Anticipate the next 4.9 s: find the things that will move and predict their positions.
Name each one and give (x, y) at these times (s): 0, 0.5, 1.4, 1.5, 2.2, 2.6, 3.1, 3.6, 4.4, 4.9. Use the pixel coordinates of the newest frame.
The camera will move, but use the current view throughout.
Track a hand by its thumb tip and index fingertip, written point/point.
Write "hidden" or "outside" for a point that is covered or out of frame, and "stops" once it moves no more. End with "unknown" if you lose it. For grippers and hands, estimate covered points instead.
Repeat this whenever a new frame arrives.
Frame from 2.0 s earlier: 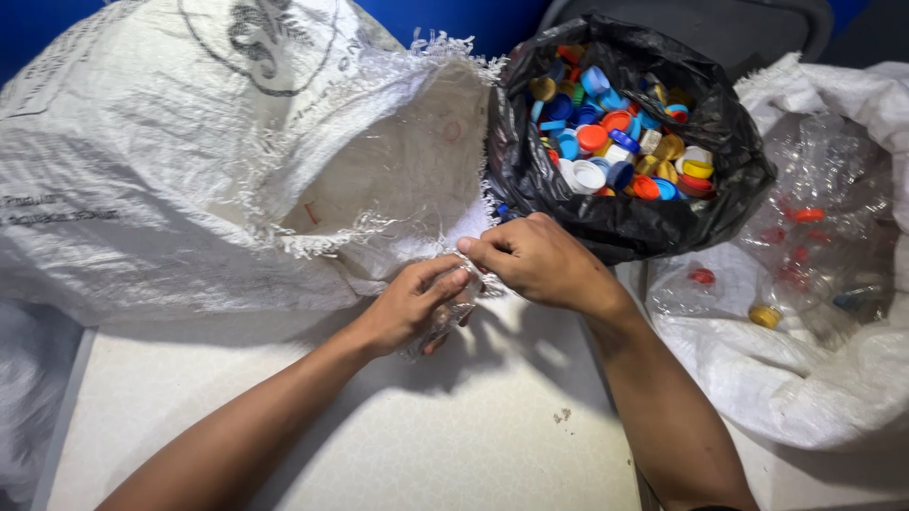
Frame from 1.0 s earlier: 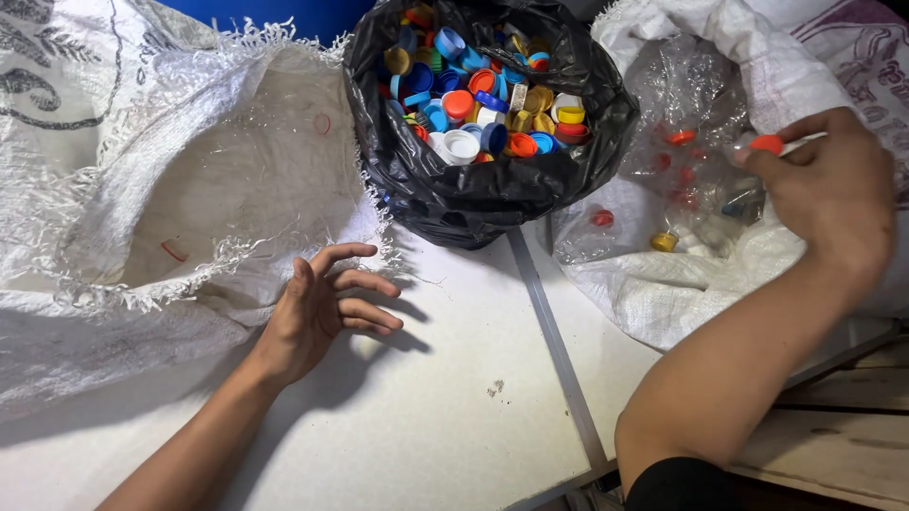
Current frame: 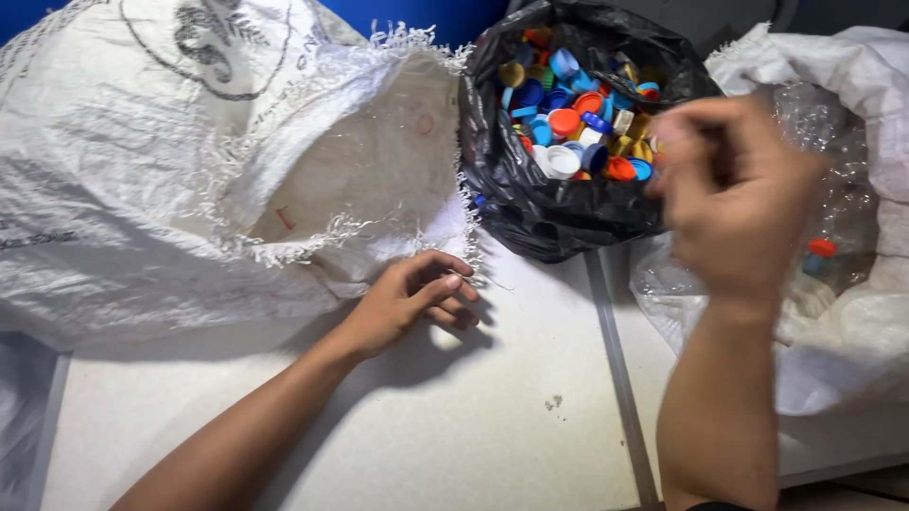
clear bottle with blue neck ring: hidden hidden (458, 247) (463, 273) (447, 316) (449, 318) (449, 321) (448, 323) (439, 317) (435, 321)
light blue bottle cap: hidden hidden hidden hidden hidden hidden hidden hidden (513, 205) (493, 239)
left hand: (454, 276)/(468, 273) (449, 279)/(461, 280) (432, 263)/(455, 241) (430, 258)/(454, 242) (456, 286)/(466, 290) (457, 284)/(468, 291) (458, 285)/(468, 294) (460, 288)/(476, 294) (450, 280)/(471, 291) (450, 282)/(462, 297)
right hand: (665, 120)/(671, 131) (362, 183)/(349, 153) (524, 235)/(528, 250) (519, 274)/(526, 289) (616, 162)/(599, 155) (623, 131)/(622, 110) (537, 151)/(533, 123) (621, 140)/(627, 131) (519, 221)/(513, 196) (511, 254)/(495, 221)

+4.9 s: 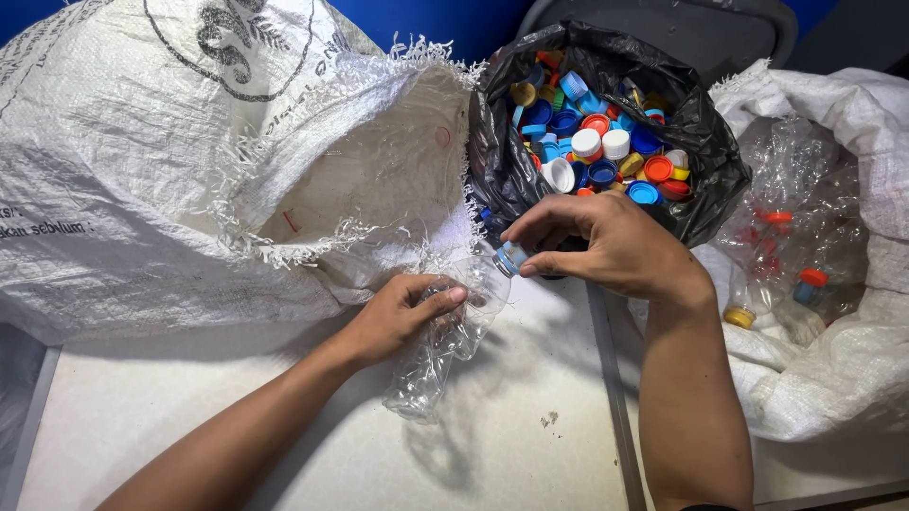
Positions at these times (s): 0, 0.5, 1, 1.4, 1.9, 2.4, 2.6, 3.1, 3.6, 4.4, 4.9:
clear bottle with blue neck ring: (447, 334) (443, 330) (437, 334) (442, 335) (587, 263) (853, 211) (809, 226) (801, 221) (791, 210) stops
light blue bottle cap: (513, 255) (504, 250) (505, 263) (506, 262) (688, 214) outside (845, 220) (817, 238) (778, 245) stops
clear bottle with dark red cap: (675, 289) (675, 289) (675, 289) (675, 289) (675, 289) (675, 289) (675, 289) (675, 289) (674, 282) (763, 232) (767, 199)
left hand: (462, 294)/(471, 310) (456, 289)/(473, 300) (455, 290)/(469, 314) (456, 290)/(463, 317) (433, 265)/(474, 279) (442, 273)/(471, 282) (442, 273)/(470, 281) (441, 275)/(469, 282) (442, 279)/(472, 286) (449, 277)/(474, 285) (452, 282)/(471, 284)
right hand: (527, 271)/(512, 237) (510, 271)/(495, 233) (507, 285)/(497, 248) (502, 281)/(510, 253) (667, 247)/(679, 198) (906, 217)/outside (822, 211)/(886, 213) (796, 234)/(824, 229) (689, 286)/(688, 259) (744, 243)/(767, 230) (750, 221)/(808, 197)

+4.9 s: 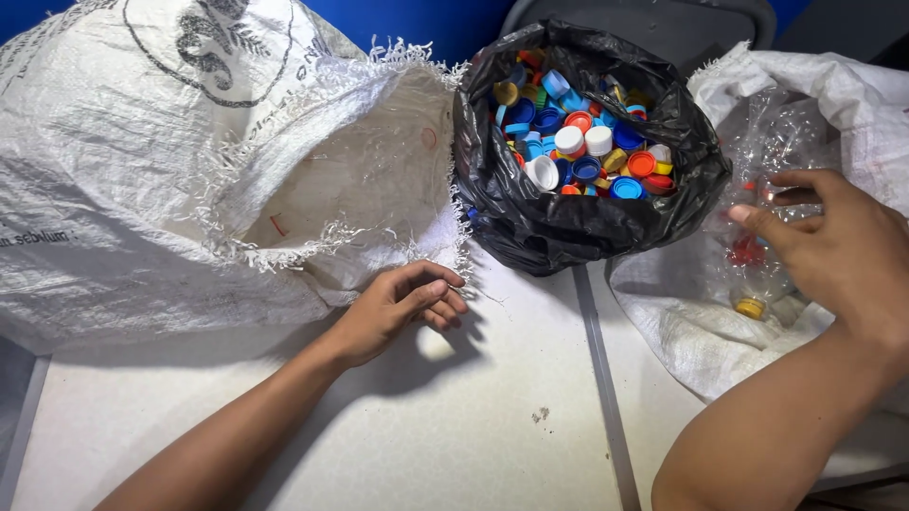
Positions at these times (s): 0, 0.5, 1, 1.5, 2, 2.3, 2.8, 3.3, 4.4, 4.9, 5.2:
small clear bottle with red neck ring: hidden hidden hidden (412, 188) (429, 286) (431, 285) (426, 295) (426, 296) stops
left hand: (440, 284)/(460, 285) (438, 283)/(456, 286) (437, 289)/(454, 292) (390, 259)/(452, 278) (421, 284)/(446, 279) (420, 284)/(447, 281) (416, 286)/(445, 276) (428, 280)/(446, 294) (432, 283)/(445, 301) (434, 286)/(444, 307) (432, 288)/(444, 308)
right hand: (734, 215)/(791, 188) (567, 208)/(590, 171) (365, 195)/(384, 190) (381, 213)/(398, 183) (549, 219)/(553, 183) (595, 164)/(606, 148) (574, 189)/(587, 155) (584, 168)/(588, 139) (568, 158)/(561, 133) (577, 162)/(580, 142) (590, 152)/(595, 135)

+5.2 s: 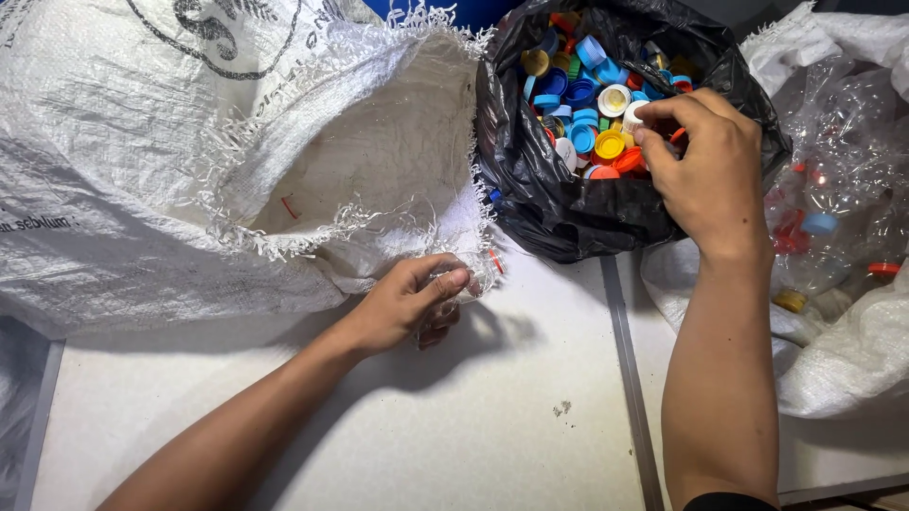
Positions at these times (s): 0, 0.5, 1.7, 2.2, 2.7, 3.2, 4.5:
right hand: (638, 129)/(644, 111) (605, 143)/(606, 124) (654, 117)/(658, 97) (625, 168)/(631, 143) (630, 137)/(630, 122) (596, 141)/(603, 123) (601, 146)/(598, 117)

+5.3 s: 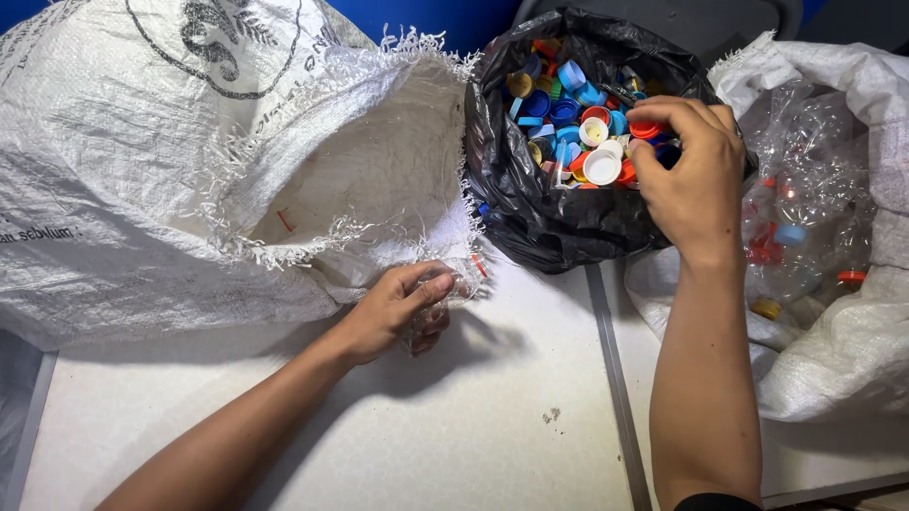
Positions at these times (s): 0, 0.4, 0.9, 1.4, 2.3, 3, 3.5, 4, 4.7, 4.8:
small clear bottle with red neck ring: (442, 295) (442, 296) (443, 297) (441, 297) (438, 298) (442, 299) (434, 296) (442, 302) (792, 222) (770, 228)
orange-red bottle cap: hidden hidden hidden (612, 186) (472, 256) (483, 268) (470, 257) (474, 259) (821, 210) (791, 215)
left hand: (446, 278)/(461, 298) (447, 280)/(465, 298) (447, 281)/(463, 298) (446, 282)/(465, 301) (440, 275)/(459, 293) (445, 281)/(463, 299) (436, 270)/(454, 295) (429, 279)/(465, 268) (421, 263)/(464, 246) (420, 266)/(463, 247)
right hand: (635, 144)/(634, 114) (655, 145)/(640, 101) (604, 183)/(611, 165) (601, 197)/(603, 173) (483, 264)/(478, 246) (472, 240)/(491, 259) (469, 268)/(479, 259) (467, 267)/(480, 265) (800, 217)/(840, 210) (773, 223)/(805, 217)

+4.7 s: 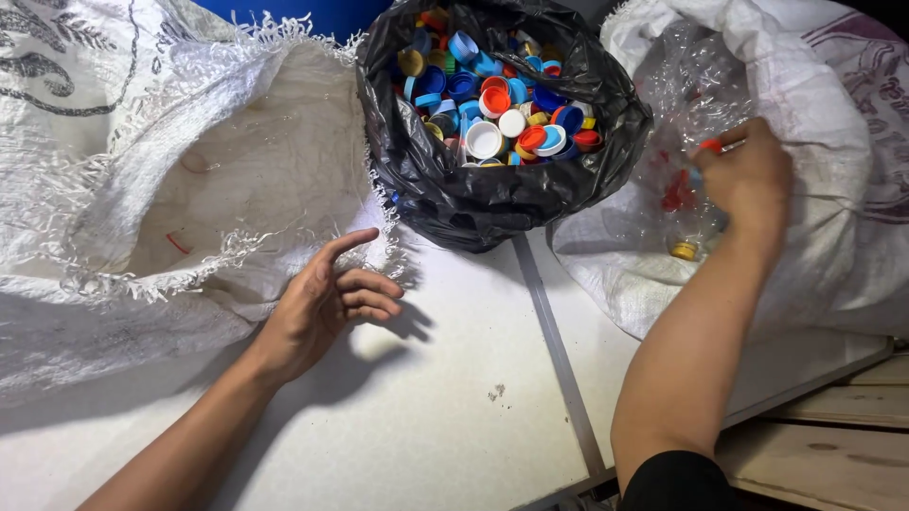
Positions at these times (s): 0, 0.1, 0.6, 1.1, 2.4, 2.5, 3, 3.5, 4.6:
small clear bottle with red neck ring: (685, 163) (669, 172) (644, 171) stops
orange-red bottle cap: (709, 148) (686, 156) (663, 155) stops
left hand: (320, 262)/(374, 235) (319, 265)/(374, 236) (324, 261)/(377, 235) (359, 273)/(384, 268) (329, 260)/(370, 248) (344, 267)/(373, 257) stops
right hand: (695, 156)/(728, 145) (675, 166)/(701, 156) (702, 107)/(710, 109) (361, 181)/(357, 153) (365, 271)/(398, 300) (369, 272)/(396, 291) (541, 129)/(542, 92) (497, 112)/(486, 61) (517, 162)/(504, 115)

